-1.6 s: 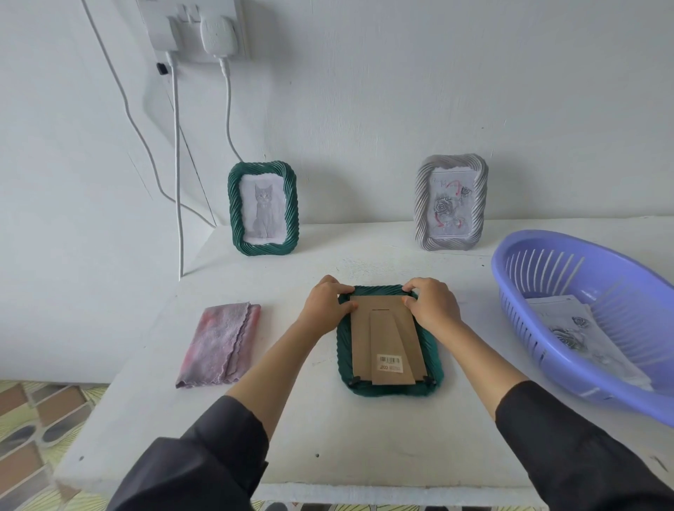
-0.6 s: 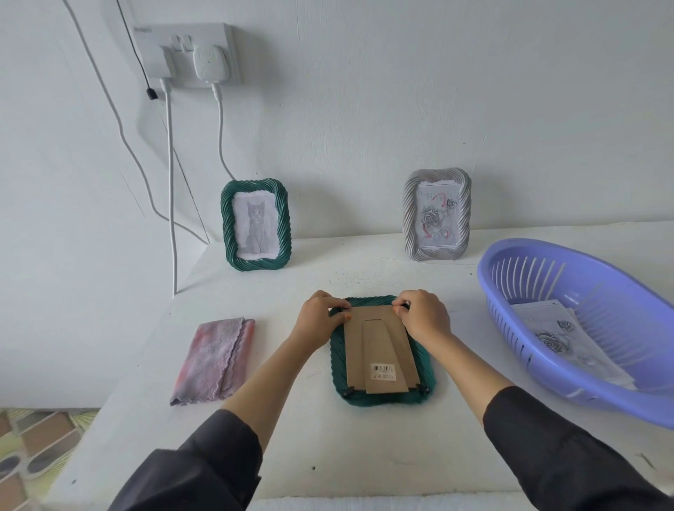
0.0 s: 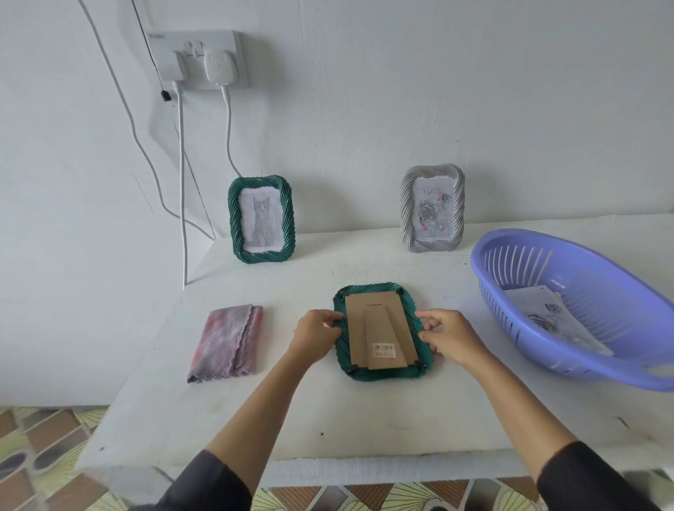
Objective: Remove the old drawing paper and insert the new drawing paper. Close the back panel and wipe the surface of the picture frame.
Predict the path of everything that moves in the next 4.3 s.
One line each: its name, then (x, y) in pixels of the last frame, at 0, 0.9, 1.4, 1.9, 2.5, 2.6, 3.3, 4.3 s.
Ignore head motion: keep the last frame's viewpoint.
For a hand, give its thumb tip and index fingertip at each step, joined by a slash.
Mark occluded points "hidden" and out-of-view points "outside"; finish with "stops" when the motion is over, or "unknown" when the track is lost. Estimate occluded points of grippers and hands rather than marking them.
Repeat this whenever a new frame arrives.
green rope-edged picture frame with flower print: (381, 332) (343, 326) (358, 336) (359, 337) stops
folded pink and gray cloth: (226, 342) (226, 342) (226, 342) (226, 342) (226, 342) (226, 338) (325, 305) (369, 317)
left hand: (335, 329)/(342, 315) (318, 293)/(315, 269) (319, 323)/(317, 306) (326, 324)/(319, 306) (259, 313)/(217, 305) (258, 313)/(214, 317) (332, 265)/(335, 275) (323, 318)/(324, 299)
right hand: (424, 335)/(414, 313) (379, 312)/(374, 297) (384, 337)/(385, 311) (391, 325)/(393, 301) (392, 325)/(393, 302) (390, 326)/(393, 302) (345, 282)/(343, 280) (369, 326)/(338, 310)

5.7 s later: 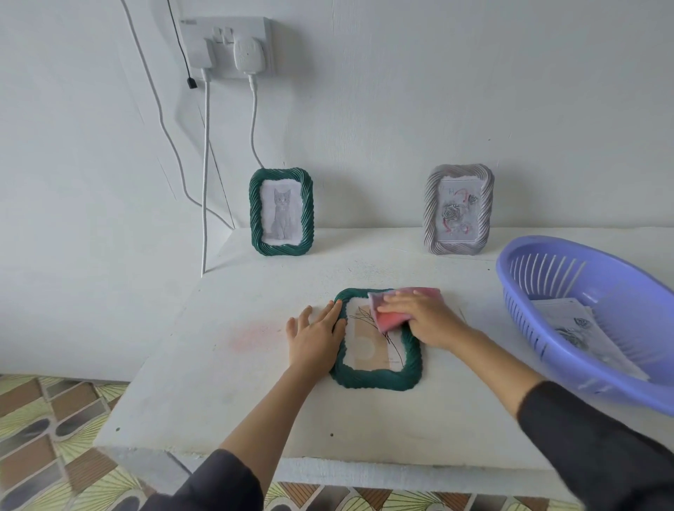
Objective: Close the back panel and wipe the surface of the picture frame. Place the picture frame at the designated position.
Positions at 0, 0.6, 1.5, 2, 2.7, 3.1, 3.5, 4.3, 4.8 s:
green rope-edged picture frame with flower print: (376, 339) (378, 342) (382, 361) (382, 361) (383, 340) (403, 312) (392, 259) (363, 187) (363, 192)
folded pink and gray cloth: (403, 308) (396, 309) (377, 309) (253, 330) (240, 332) stops
left hand: (339, 317)/(339, 297) (338, 317)/(341, 297) (393, 296)/(362, 271) (286, 323)/(265, 298) (343, 328)/(331, 329) (355, 316)/(348, 303) (346, 283)/(342, 269) (343, 218)/(340, 210) (344, 229)/(333, 211)
right hand: (416, 313)/(377, 297) (402, 318)/(365, 302) (419, 281)/(366, 279) (406, 328)/(413, 308) (404, 335)/(415, 350) (413, 323)/(417, 309) (405, 283)/(400, 272) (384, 218)/(389, 213) (383, 230)/(383, 220)

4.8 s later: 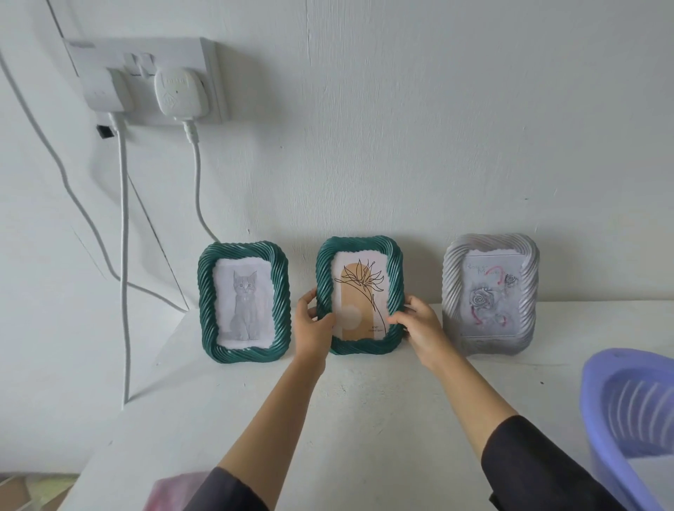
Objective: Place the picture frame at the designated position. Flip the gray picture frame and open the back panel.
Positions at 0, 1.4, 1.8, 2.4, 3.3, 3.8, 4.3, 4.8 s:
gray rope-edged picture frame: (490, 294) (490, 294) (490, 294) (490, 295) (465, 298) (439, 325) (414, 420) (390, 502)
drawing paper with faint rose sketch: (491, 295) (491, 295) (491, 295) (491, 297) (465, 298) (436, 325) (406, 416) hidden
left hand: (333, 320)/(318, 291) (335, 357)/(320, 324) (339, 368)/(316, 337) (464, 327)/(450, 281) (441, 313)/(457, 266) (395, 342)/(412, 294) (376, 462)/(387, 428) (386, 433)/(406, 416)
right hand: (387, 321)/(387, 307) (395, 359)/(404, 325) (409, 391)/(418, 356) (545, 276)/(544, 259) (534, 304)/(530, 245) (529, 341)/(515, 269) (479, 448)/(465, 362) (383, 486)/(379, 447)

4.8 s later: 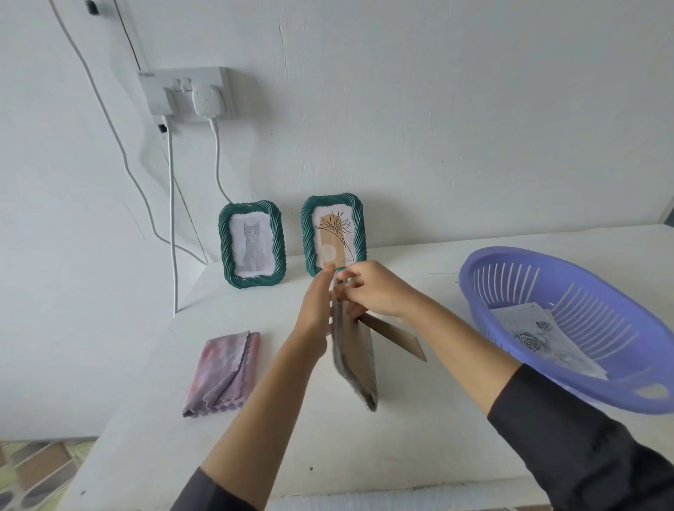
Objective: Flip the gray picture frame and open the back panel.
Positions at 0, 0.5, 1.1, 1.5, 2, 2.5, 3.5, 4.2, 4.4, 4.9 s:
gray rope-edged picture frame: (353, 342) (363, 365) (365, 368) (364, 371) (363, 370) (363, 366) (362, 366) (361, 362) (362, 363) (365, 366)
brown cardboard back panel with stand: (361, 348) (362, 364) (362, 368) (363, 369) (363, 368) (363, 365) (362, 365) (360, 361) stops
left hand: (338, 271)/(350, 266) (322, 334)/(321, 319) (323, 323)/(326, 318) (327, 324)/(328, 324) (331, 319)/(323, 320) (336, 368)/(333, 364) (341, 423)/(340, 414) (327, 359)/(327, 354) (327, 361)/(328, 356) (334, 350)/(336, 346)
right hand: (335, 290)/(336, 283) (370, 341)/(369, 323) (379, 319)/(373, 312) (380, 318)/(377, 322) (382, 318)/(378, 322) (394, 374)/(393, 370) (391, 422)/(397, 414) (388, 366)/(389, 350) stops

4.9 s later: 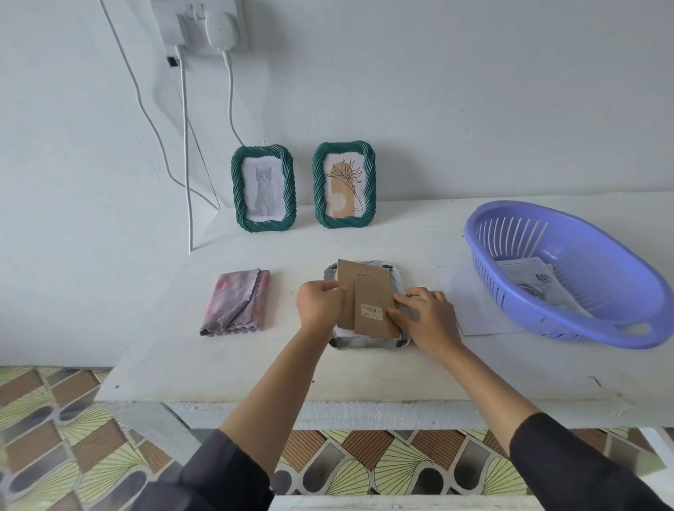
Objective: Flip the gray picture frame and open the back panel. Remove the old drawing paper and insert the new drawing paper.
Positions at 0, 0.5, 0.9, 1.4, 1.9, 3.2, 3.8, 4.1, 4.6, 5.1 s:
brown cardboard back panel with stand: (366, 299) (352, 279) (295, 291) (297, 302) stops
drawing paper with faint rose sketch: hidden (360, 309) (360, 309) (360, 309) (361, 304) (479, 292) (478, 310) (472, 306) stops
drawing paper with dark rose sketch: (532, 286) (532, 286) (532, 286) (532, 286) (532, 286) (532, 286) (532, 286) (538, 286) (543, 285) (495, 214)
left hand: (339, 288)/(341, 285) (325, 280)/(329, 261) (260, 282)/(274, 265) (279, 302)/(282, 297) (348, 297)/(330, 296) (456, 286)/(440, 273) (467, 287)/(446, 274) (488, 232)/(479, 228) (501, 252)/(487, 235) (473, 215)/(481, 243)
right hand: (390, 309)/(394, 294) (390, 307)/(388, 292) (385, 315)/(387, 297) (385, 314)/(387, 296) (386, 314)/(387, 294) (515, 268)/(504, 239) (490, 279)/(486, 257) (536, 293)/(568, 293) (581, 297)/(579, 283) (480, 241)/(483, 251)

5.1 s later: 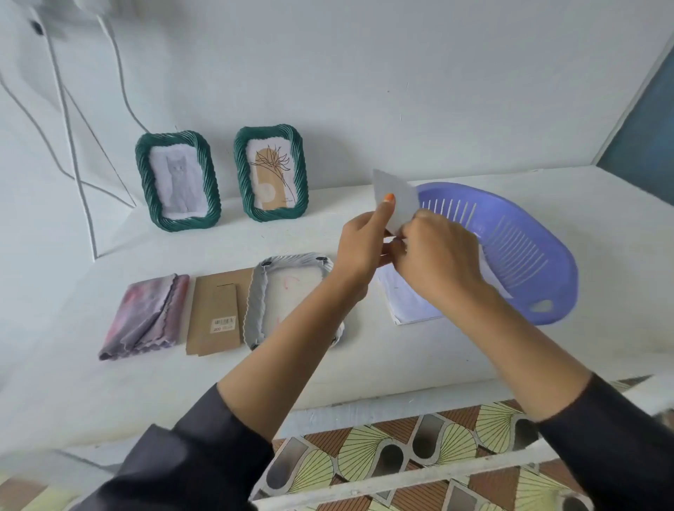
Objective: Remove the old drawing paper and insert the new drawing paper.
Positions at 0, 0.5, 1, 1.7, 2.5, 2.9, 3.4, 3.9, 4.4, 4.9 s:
brown cardboard back panel with stand: (219, 311) (219, 311) (219, 311) (224, 307) (220, 306) (204, 277) (271, 298) (305, 299) stops
drawing paper with dark rose sketch: (398, 202) (281, 294) (267, 309) (264, 301) (260, 300) (260, 300) (260, 300) (260, 300) (260, 300) hidden
left hand: (390, 202)/(398, 232) (276, 275)/(284, 290) (272, 301)/(260, 282) (235, 295)/(207, 287) (230, 296)/(196, 279) (200, 263)/(168, 238) (265, 287)/(249, 262) (301, 288)/(280, 268) (297, 287)/(276, 272) (290, 287)/(274, 283)
right hand: (398, 230)/(404, 239) (326, 291)/(332, 263) (315, 297)/(321, 283) (314, 295)/(316, 278) (316, 295)/(316, 277) (315, 295)/(317, 279) (321, 278)/(321, 265) (329, 286)/(324, 273) (327, 287)/(323, 277) (329, 287)/(320, 279)

